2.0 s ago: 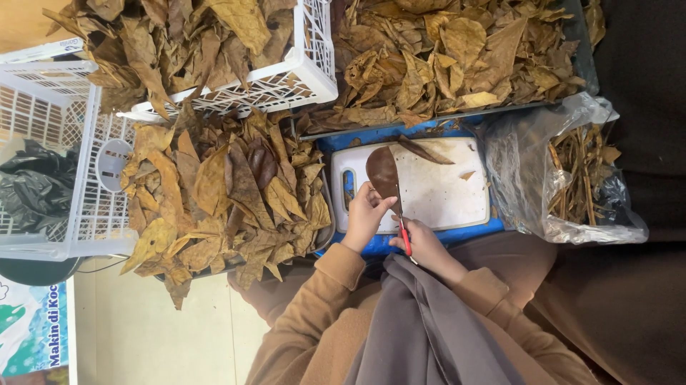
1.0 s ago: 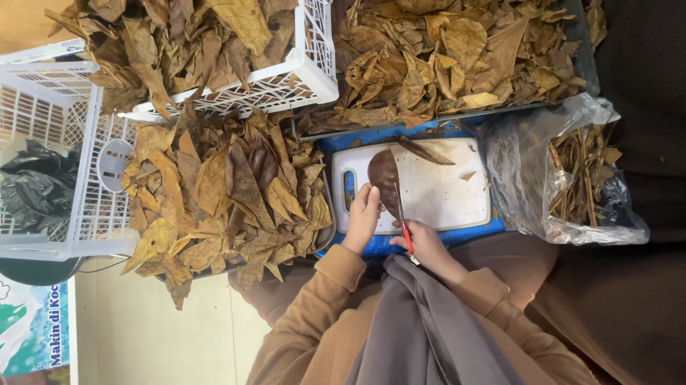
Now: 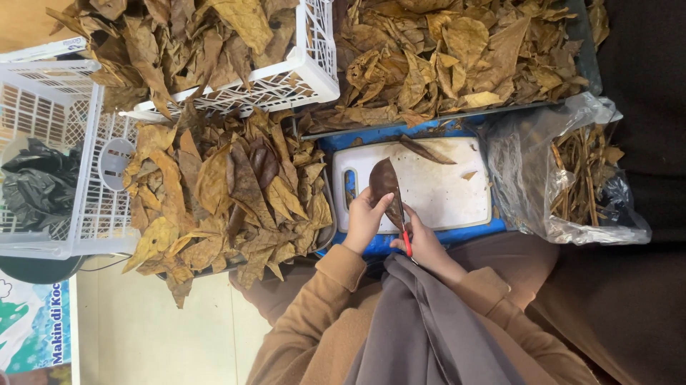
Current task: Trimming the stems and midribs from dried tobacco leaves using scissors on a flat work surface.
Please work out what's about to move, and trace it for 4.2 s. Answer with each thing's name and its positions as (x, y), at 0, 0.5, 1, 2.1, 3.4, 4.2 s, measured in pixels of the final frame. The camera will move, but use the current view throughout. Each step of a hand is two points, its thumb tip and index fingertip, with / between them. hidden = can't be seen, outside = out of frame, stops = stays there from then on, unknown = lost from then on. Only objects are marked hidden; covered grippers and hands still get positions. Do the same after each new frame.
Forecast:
red-handled scissors: (404, 231) (405, 227) (408, 225) (411, 221) (424, 186) (421, 204)
smooth dark brown leaf half: (385, 186) (388, 190) (394, 196) (396, 202) (372, 201) (368, 206)
thin leaf midrib: hidden hidden hidden hidden (405, 167) (398, 190)
left hand: (390, 196)/(386, 192) (394, 199)/(390, 196) (398, 207)/(393, 208) (402, 215)/(397, 213) (378, 207)/(375, 203) (375, 213)/(372, 210)
right hand: (387, 245)/(403, 205) (388, 243)/(405, 203) (391, 241)/(407, 203) (394, 235)/(411, 200) (409, 192)/(420, 176) (417, 216)/(423, 201)

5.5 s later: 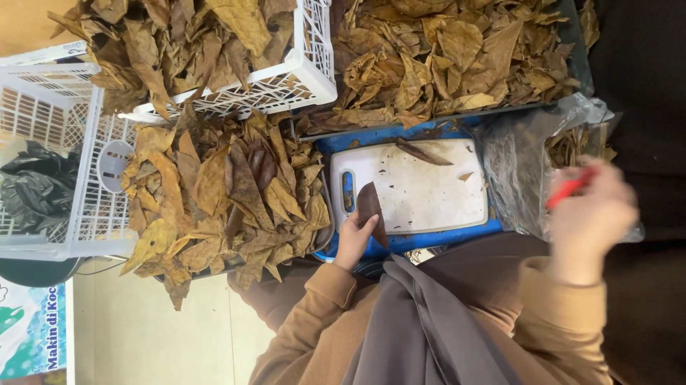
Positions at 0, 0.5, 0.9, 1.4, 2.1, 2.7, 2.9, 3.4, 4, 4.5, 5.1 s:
red-handled scissors: (573, 184) (432, 161) (400, 194) (403, 227) (444, 107) outside outside (443, 13) (425, 200) (400, 231) (389, 224)
smooth dark brown leaf half: (370, 209) (364, 209) (366, 211) (333, 195) (258, 167) stops
curled narrow brown leaf half: (423, 153) (416, 149) (381, 180) (320, 193) (233, 162) stops
mottled brown oval leaf: hidden hidden hidden hidden hidden hidden outside (415, 31) (379, 198) (332, 183) (341, 193)
round reddish-brown leaf: hidden hidden hidden hidden hidden hidden hidden (434, 61) (444, 89) stops
left hand: (374, 219)/(374, 213) (366, 212)/(364, 206) (365, 213)/(366, 205) (348, 199)/(330, 200) (265, 191)/(257, 175) (309, 206)/(310, 191) (313, 207)/(315, 192) (332, 215)/(335, 201) (365, 215)/(370, 214) (341, 212)/(338, 205) (353, 222)/(348, 212)
right hand: (559, 179)/(584, 158) (431, 165)/(436, 151) (395, 200)/(399, 187) (388, 227)/(391, 211) (422, 106)/(436, 89) outside outside (427, 24)/(433, 11) (418, 202)/(410, 190) (384, 243)/(387, 231) (382, 225)/(379, 233)

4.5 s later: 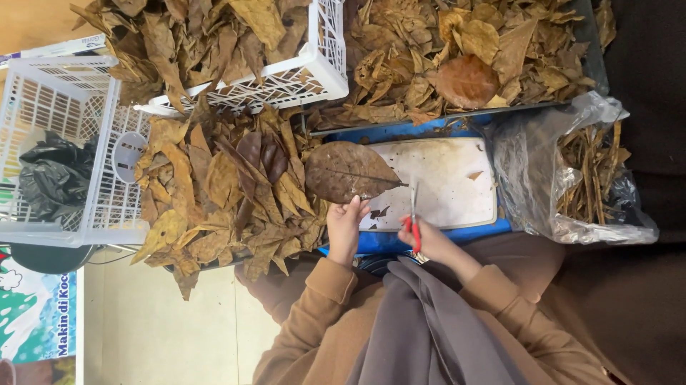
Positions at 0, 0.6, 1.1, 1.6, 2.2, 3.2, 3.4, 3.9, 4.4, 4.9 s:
red-handled scissors: (414, 222) (404, 215) (409, 211) (415, 213) (405, 181) (587, 195) (472, 223) (413, 231) stops
mottled brown oval leaf: (348, 172) (357, 182) (373, 178) (371, 175) (350, 183) (386, 176) (388, 164) stops
left hand: (356, 201)/(353, 194) (368, 211)/(363, 202) (381, 203)/(374, 194) (378, 198)/(371, 191) (355, 206)/(347, 194) (373, 194)/(372, 182) (372, 180)/(371, 168) (368, 179)/(365, 164) (372, 179)/(367, 164) (384, 187)/(364, 164)
right hand: (398, 233)/(401, 222) (397, 215)/(393, 224) (401, 203)/(397, 223) (402, 208)/(405, 224) (406, 191)/(410, 179) (583, 187)/(617, 161) (443, 222)/(462, 218) (399, 248)/(400, 233) (396, 247)/(402, 234) (396, 248)/(407, 237)

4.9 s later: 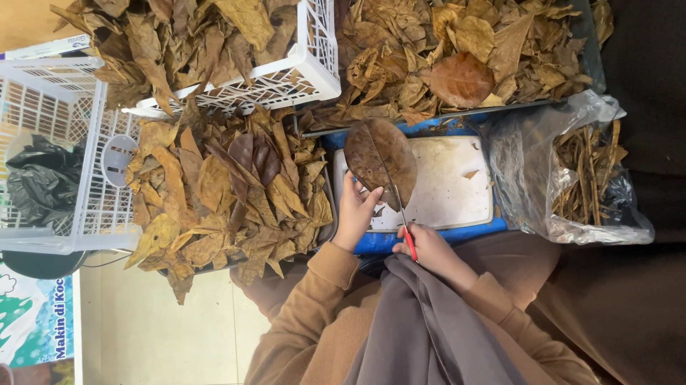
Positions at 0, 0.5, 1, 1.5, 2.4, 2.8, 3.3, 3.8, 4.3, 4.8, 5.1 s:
red-handled scissors: (406, 231) (406, 230) (408, 230) (410, 229) (409, 226) (403, 242) (404, 224) (406, 218) (407, 215) stops
mottled brown oval leaf: (381, 161) (390, 166) (401, 174) (405, 178) (404, 179) (377, 161) (395, 176) (402, 179) (402, 180) (401, 183) (400, 185)
left hand: (379, 189)/(358, 166) (384, 196)/(365, 170) (392, 204)/(375, 176) (393, 210)/(379, 179) (392, 210)/(378, 180) (368, 191)/(351, 164) (380, 206)/(369, 177) (388, 210)/(376, 179) (390, 213)/(378, 183) (390, 217)/(378, 187) (389, 218)/(377, 188)
right hand: (392, 251)/(402, 238) (391, 249)/(399, 237) (389, 245)/(404, 235) (392, 243)/(409, 228) (393, 238)/(407, 226) (400, 263)/(393, 247) (397, 237)/(403, 247) (392, 230)/(400, 237) (392, 225)/(401, 232) (391, 221)/(406, 231) (392, 219)/(404, 231)

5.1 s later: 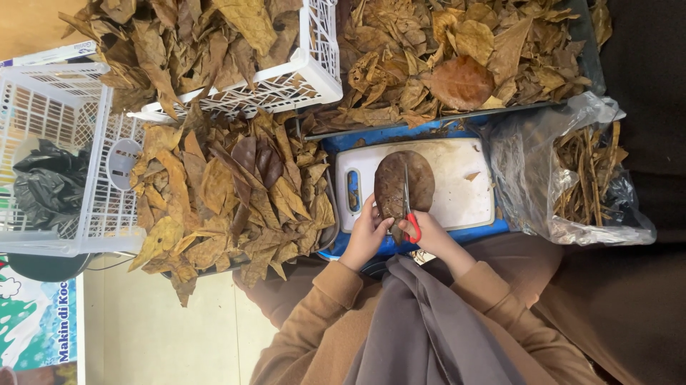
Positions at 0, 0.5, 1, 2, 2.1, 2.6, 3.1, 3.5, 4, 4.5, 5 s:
red-handled scissors: (408, 214) (414, 211) (415, 208) (414, 201) (415, 199) (415, 197) (404, 234) stops
mottled brown oval leaf: (401, 187) (401, 192) (401, 193) (397, 196) (396, 197) (387, 194) (367, 157) (373, 161) (375, 164) (378, 168) (382, 171)
left hand: (390, 220)/(379, 191) (393, 225)/(383, 194) (395, 228)/(384, 197) (394, 228)/(383, 197) (394, 230)/(383, 199) (390, 224)/(374, 196) (375, 186)/(352, 161) (381, 190)/(358, 165) (382, 194)/(360, 167) (386, 198)/(363, 171) (387, 200)/(366, 172)
right hand: (393, 220)/(405, 233) (402, 213)/(411, 229) (402, 210)/(412, 227) (396, 205)/(412, 220) (397, 202)/(412, 218) (401, 197)/(406, 207) (388, 254)/(394, 229) (387, 250)/(392, 228) (386, 247)/(394, 230) (382, 245)/(394, 225) (386, 243)/(406, 203)

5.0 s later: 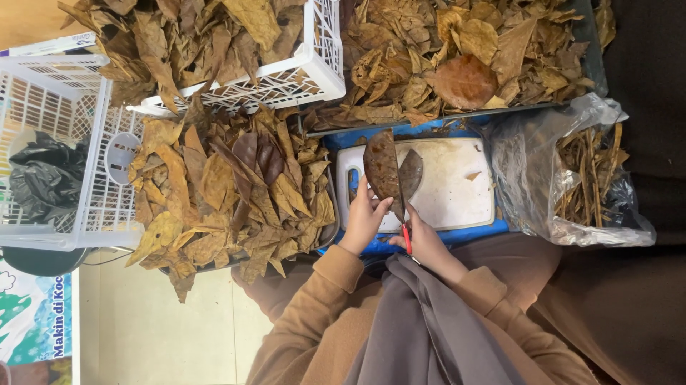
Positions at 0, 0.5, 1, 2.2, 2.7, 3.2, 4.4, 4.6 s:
red-handled scissors: (405, 228) (406, 227) (406, 225) (402, 226) (405, 238) (431, 225) (410, 217) (409, 216)
mottled brown oval leaf: (383, 169) (387, 173) (388, 179) (385, 183) (373, 176) (353, 168) (394, 191) (392, 191)
left hand: (388, 199)/(367, 170) (391, 205)/(374, 174) (392, 209)/(378, 177) (390, 211)/(377, 182) (383, 205)/(367, 176) (368, 194)/(344, 169) (396, 224)/(386, 195) (398, 225)/(388, 196)
right hand: (386, 242)/(406, 202) (386, 243)/(404, 201) (384, 240)/(400, 203) (384, 238)/(396, 209) (395, 260)/(402, 222) (436, 237)/(416, 216) (390, 229)/(403, 226) (389, 227)/(404, 226)

